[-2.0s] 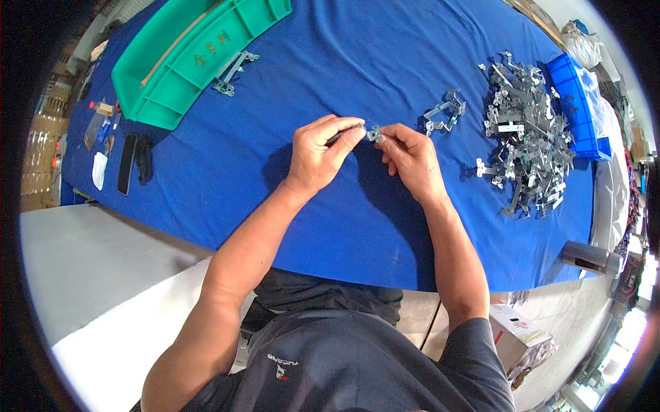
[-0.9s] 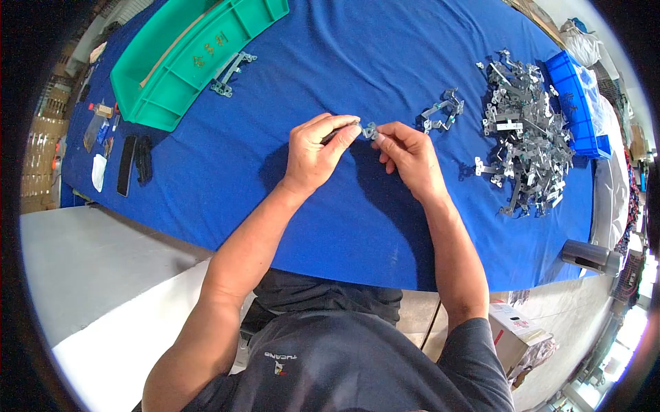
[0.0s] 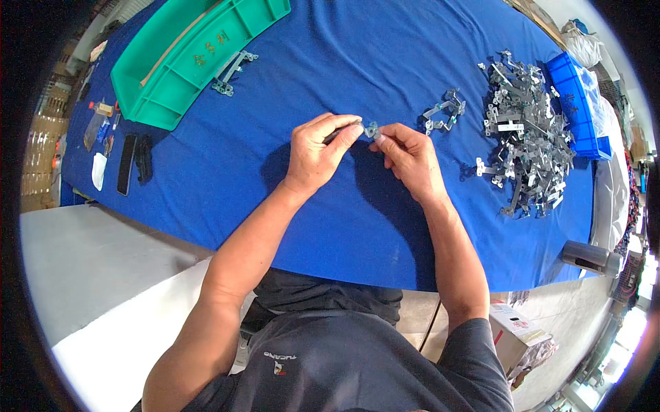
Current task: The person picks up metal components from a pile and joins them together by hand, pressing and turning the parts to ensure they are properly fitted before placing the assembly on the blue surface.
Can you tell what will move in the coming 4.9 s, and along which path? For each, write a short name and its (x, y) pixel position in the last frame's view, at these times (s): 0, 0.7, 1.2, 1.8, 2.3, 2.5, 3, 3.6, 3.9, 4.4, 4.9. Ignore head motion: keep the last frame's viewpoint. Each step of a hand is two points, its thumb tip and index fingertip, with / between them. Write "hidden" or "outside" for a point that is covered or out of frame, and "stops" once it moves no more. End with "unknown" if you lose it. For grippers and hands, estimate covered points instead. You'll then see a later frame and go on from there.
small metal hinge assembly: (368, 131) (378, 145) (374, 138) (371, 133) (378, 146) (377, 142) (371, 134) (377, 145) (373, 135) (375, 137) (379, 147)
left hand: (357, 128)/(356, 120) (370, 143)/(367, 133) (366, 135)/(364, 128) (358, 130)/(357, 122) (370, 144)/(368, 135) (369, 139)/(367, 130) (360, 131)/(359, 125) (369, 141)/(368, 133) (363, 133)/(361, 125) (365, 135)/(363, 127) (370, 143)/(370, 135)
right hand: (380, 137)/(374, 138) (392, 125)/(383, 122) (382, 135)/(374, 131) (379, 137)/(373, 139) (383, 131)/(376, 132) (387, 129)/(380, 130) (381, 137)/(375, 137) (383, 133)/(374, 129) (390, 127)/(381, 128) (382, 137)/(374, 136) (391, 127)/(382, 127)

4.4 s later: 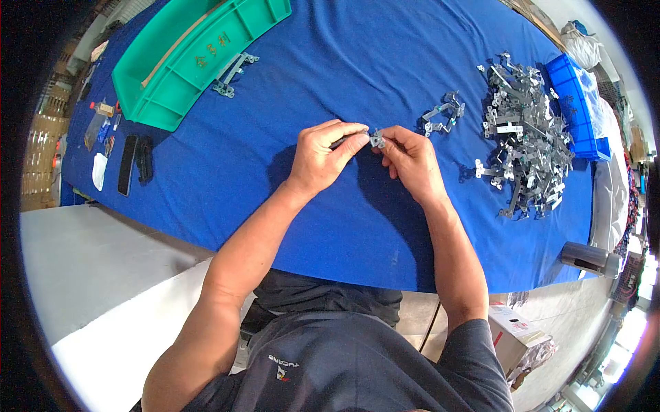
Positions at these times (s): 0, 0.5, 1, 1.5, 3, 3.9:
right hand: (382, 139)/(374, 138) (390, 129)/(382, 129) (381, 142)/(375, 142) (390, 128)/(380, 124) (379, 140)/(373, 139) (379, 140)/(373, 141)

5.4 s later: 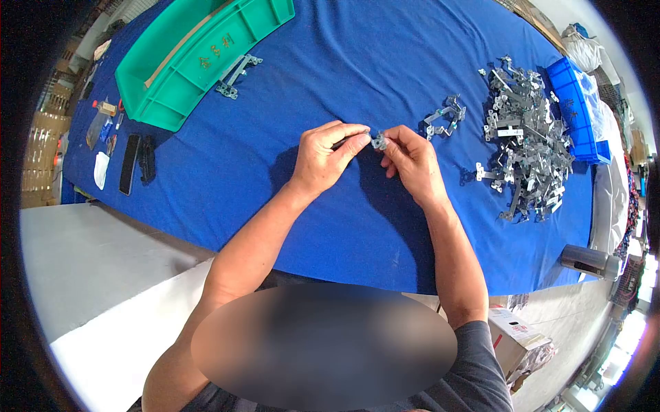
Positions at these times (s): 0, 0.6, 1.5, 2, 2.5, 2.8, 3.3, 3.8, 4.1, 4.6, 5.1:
left hand: (365, 137)/(363, 130) (367, 140)/(366, 132) (361, 133)/(360, 126) (367, 141)/(366, 133) (365, 137)/(363, 127) (360, 137)/(359, 130) (373, 149)/(373, 139) (357, 131)/(357, 126) (361, 135)/(360, 128) (371, 145)/(370, 134) (359, 135)/(357, 126)

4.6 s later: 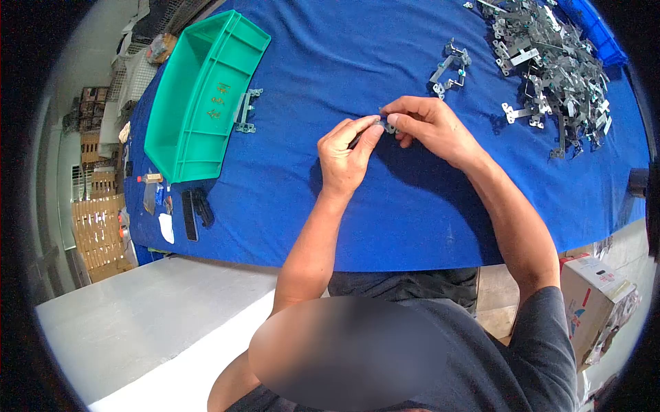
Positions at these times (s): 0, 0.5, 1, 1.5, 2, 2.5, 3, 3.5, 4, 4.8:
small metal hinge assembly: (387, 126) (375, 119) (389, 128) (376, 120) (384, 123) (374, 119) (383, 123) stops
left hand: (380, 128)/(376, 118) (364, 123)/(361, 115) (381, 129)/(378, 120) (367, 122)/(363, 114) (373, 124)/(370, 117) (365, 121)/(362, 114) (373, 125)/(370, 116) (373, 125)/(370, 116) (375, 125)/(372, 118) (371, 123)/(368, 114)

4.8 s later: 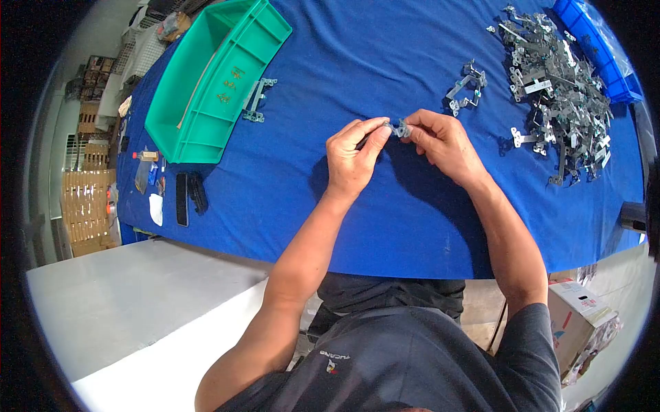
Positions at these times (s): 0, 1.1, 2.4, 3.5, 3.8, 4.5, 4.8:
right hand: (408, 130)/(403, 131) (408, 132)/(405, 134) (410, 124)/(401, 123) (410, 123)/(403, 125) (415, 114)/(407, 120) (408, 129)/(405, 132) (409, 124)/(400, 122)

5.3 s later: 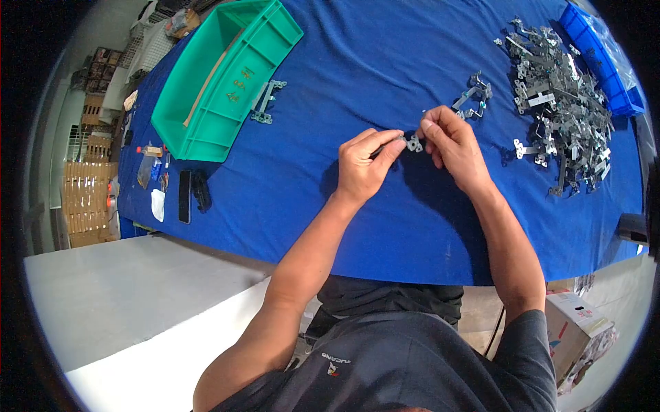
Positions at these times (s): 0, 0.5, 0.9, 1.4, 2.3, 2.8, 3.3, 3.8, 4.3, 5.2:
small metal hinge assembly: (410, 142) (400, 134) (399, 134) (405, 138) (400, 134) (405, 137) (416, 148) (398, 134) (411, 142) (403, 135)
left hand: (401, 142)/(400, 133) (391, 133)/(389, 126) (389, 132)/(388, 124) (396, 137)/(395, 129) (390, 134)/(388, 127) (395, 137)/(393, 128) (404, 146)/(403, 137) (387, 133)/(386, 126) (401, 142)/(399, 133) (391, 133)/(389, 126)
right hand: (424, 122)/(421, 129) (414, 137)/(411, 139) (413, 136)/(410, 139) (415, 137)/(411, 137) (413, 137)/(409, 139) (415, 137)/(410, 138) (422, 125)/(416, 128) (414, 137)/(411, 139) (415, 132)/(406, 123) (412, 137)/(410, 137)

